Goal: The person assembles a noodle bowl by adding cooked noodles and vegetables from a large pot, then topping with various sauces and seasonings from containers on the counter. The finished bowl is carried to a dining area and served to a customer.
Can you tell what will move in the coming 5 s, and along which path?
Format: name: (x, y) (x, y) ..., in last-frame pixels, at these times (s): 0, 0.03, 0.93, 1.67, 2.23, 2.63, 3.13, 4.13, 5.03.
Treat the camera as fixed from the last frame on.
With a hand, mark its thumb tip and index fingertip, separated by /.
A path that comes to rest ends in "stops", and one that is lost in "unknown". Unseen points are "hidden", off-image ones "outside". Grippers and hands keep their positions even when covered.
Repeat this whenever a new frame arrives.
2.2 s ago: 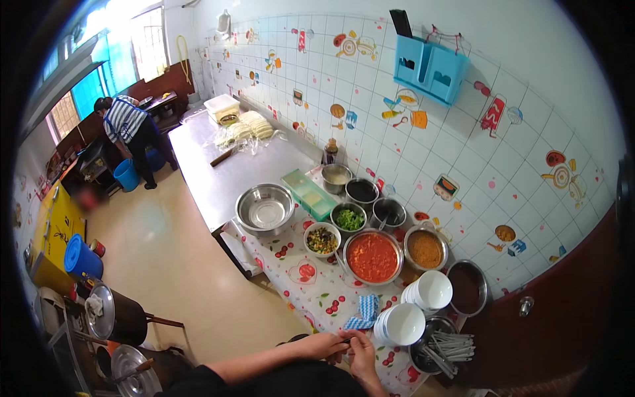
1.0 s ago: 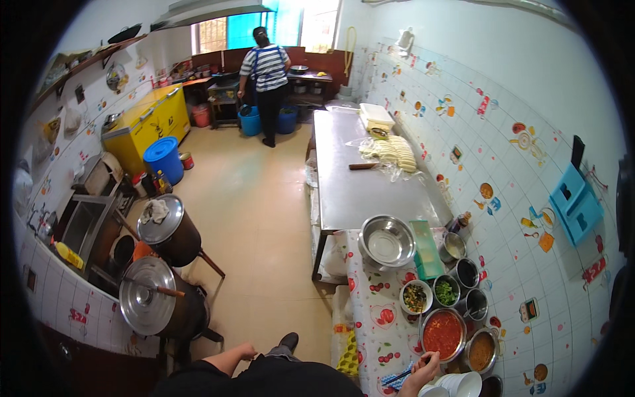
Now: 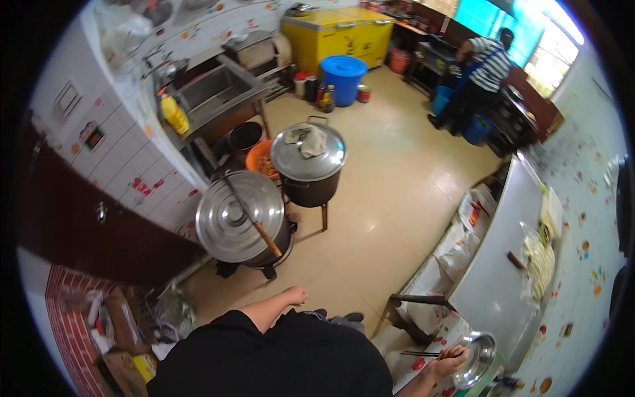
pair of black chopsticks: (425, 354) (426, 348) (485, 256) (503, 254) (507, 195) (513, 176) (525, 166) hidden (523, 130)
left hand: (306, 297)/(304, 302) (303, 298)/(301, 303) (348, 258)/(343, 261) (375, 225)/(368, 226) (392, 189)/(387, 193) (405, 179)/(400, 183) (441, 160)/(436, 164) (446, 122)/(445, 124) (465, 122)/(462, 123)
right hand: (471, 349)/(456, 358) (472, 343)/(458, 352) (510, 246)/(503, 254) (524, 258)/(516, 259) (523, 196)/(516, 198) (525, 176)/(520, 177) (536, 167)/(531, 168) (523, 126)/(519, 126) (534, 133)/(530, 132)

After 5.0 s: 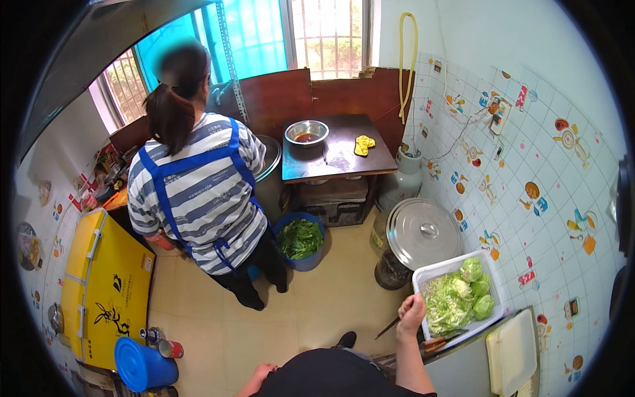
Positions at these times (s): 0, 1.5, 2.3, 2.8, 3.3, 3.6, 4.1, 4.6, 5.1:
pair of black chopsticks: (390, 327) (432, 336) (434, 261) (431, 222) (364, 171) (353, 165) (344, 161) stops
left hand: (276, 366)/(276, 369) (368, 248)/(358, 246) (361, 251)/(362, 255) (302, 298)/(305, 300) (295, 289)/(299, 288) (314, 311)/(317, 310) (334, 293)/(335, 289) (332, 290)/(332, 288) (332, 284)/(334, 284)
right hand: (420, 294)/(410, 306) (427, 332)/(413, 334) (469, 274)/(465, 278) (426, 189)/(423, 196) (353, 152)/(351, 157) (333, 143)/(333, 148) stops

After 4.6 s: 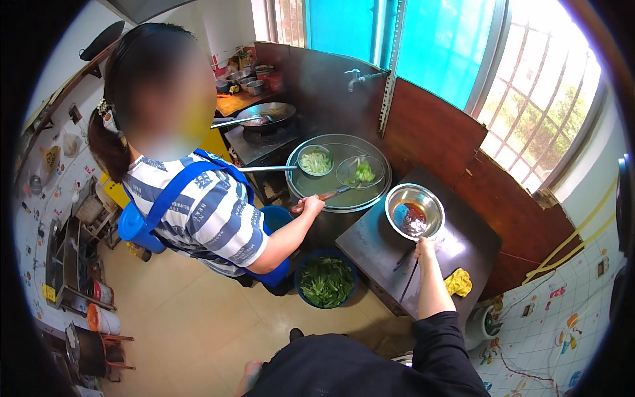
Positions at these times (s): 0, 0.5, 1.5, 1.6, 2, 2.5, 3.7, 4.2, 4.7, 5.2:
pair of black chopsticks: (410, 279) (414, 278) (414, 313) (415, 308) (407, 312) (408, 290) (408, 278) (410, 279) stops
left hand: (262, 362)/(264, 362) (271, 357)/(271, 360) (274, 359)/(276, 359) (274, 359)/(276, 359) (273, 361)/(274, 361) (269, 362)/(272, 363) (267, 360)/(272, 362) (269, 360)/(272, 360) (265, 360)/(269, 362) (270, 364)/(270, 365)
right hand: (420, 236)/(418, 240) (426, 234)/(421, 240) (426, 270)/(421, 274) (429, 270)/(423, 273) (421, 267)/(415, 270) (428, 247)/(420, 249) (426, 240)/(424, 242) (431, 241)/(425, 243) (428, 237)/(425, 239) (426, 234)/(421, 240)

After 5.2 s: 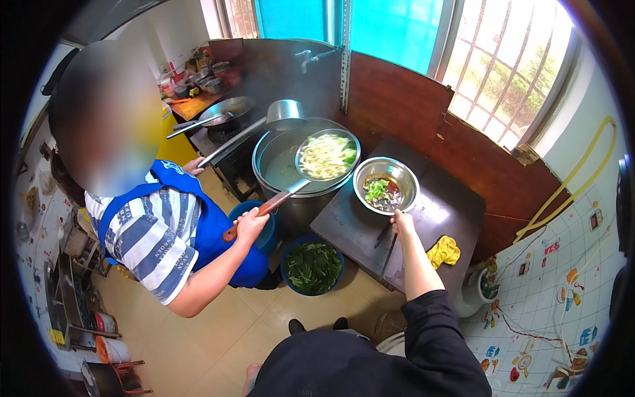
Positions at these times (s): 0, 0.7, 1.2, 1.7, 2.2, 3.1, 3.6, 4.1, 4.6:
pair of black chopsticks: (390, 253) (389, 270) (388, 272) (387, 259) (389, 256) (386, 259) (389, 255) (391, 258) (419, 280)
left hand: (265, 364)/(266, 365) (264, 361)/(265, 362) (265, 362)/(266, 363) (261, 367)/(266, 368) (262, 367)/(267, 369) (261, 370)/(265, 371) (264, 369)/(266, 367) (266, 369)/(268, 368) (266, 335)/(266, 344)
right hand: (397, 208)/(393, 215) (407, 225)/(398, 229) (406, 228)/(396, 232) (400, 212)/(393, 219) (399, 209)/(394, 216) (396, 209)/(392, 217) (398, 209)/(393, 215) (401, 210)/(394, 219) (454, 237)/(442, 238)

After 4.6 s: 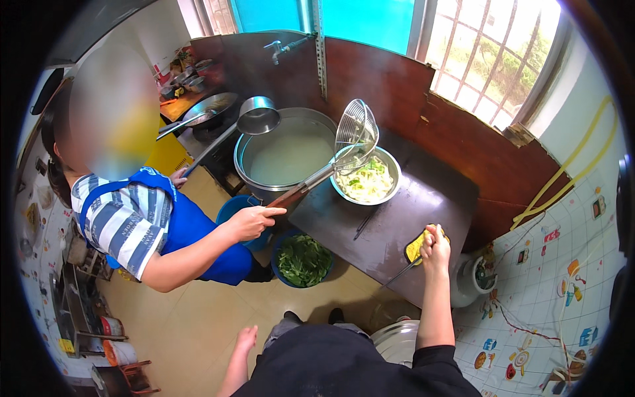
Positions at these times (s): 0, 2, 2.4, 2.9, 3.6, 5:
pair of black chopsticks: (404, 271) outside outside hidden hidden hidden
steel noodle bowl: (365, 176) outside outside hidden hidden hidden
left hand: (256, 327)/(256, 336) outside outside outside unknown
right hand: (441, 226)/(428, 227) outside outside outside unknown

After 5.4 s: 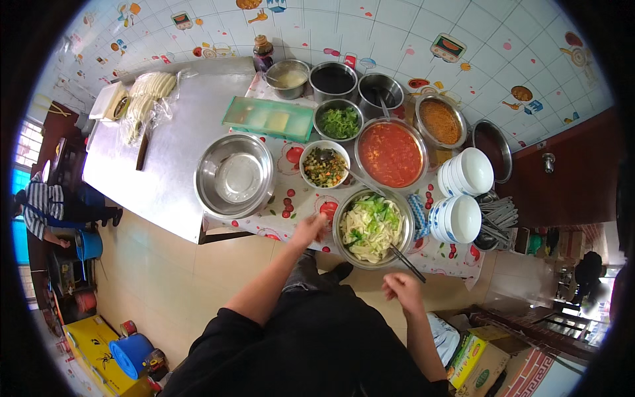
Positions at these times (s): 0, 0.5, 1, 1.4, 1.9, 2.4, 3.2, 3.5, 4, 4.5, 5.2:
small white bowl of diced vegetables: (324, 165) (323, 165) (316, 172) (330, 179) (354, 203) (358, 204) (311, 202) (308, 205) (311, 188) (304, 171) (303, 171)
small steel ladle: (352, 174) (347, 172) (338, 171) (357, 200) (376, 220) (384, 222) (396, 246) (382, 233) (385, 238) (400, 227) (408, 183)
left hand: (324, 215)/(325, 224) (315, 186)/(311, 175) (306, 191)/(303, 178) (322, 198)/(308, 181) (344, 218)/(331, 198) (344, 219)/(338, 201) (301, 221)/(294, 204) (297, 223)/(290, 207) (302, 206)/(298, 193) (297, 189)/(296, 180) (337, 240)/(334, 239)
right hand: (392, 272)/(389, 271) (377, 194)/(374, 183) (348, 187)/(347, 178) (375, 205)/(367, 203) (400, 229)/(390, 224) (414, 236)/(404, 230) (409, 260)/(404, 253) (384, 260)/(384, 251) (388, 275)/(388, 266) (436, 247)/(425, 241) (418, 192)/(413, 188)

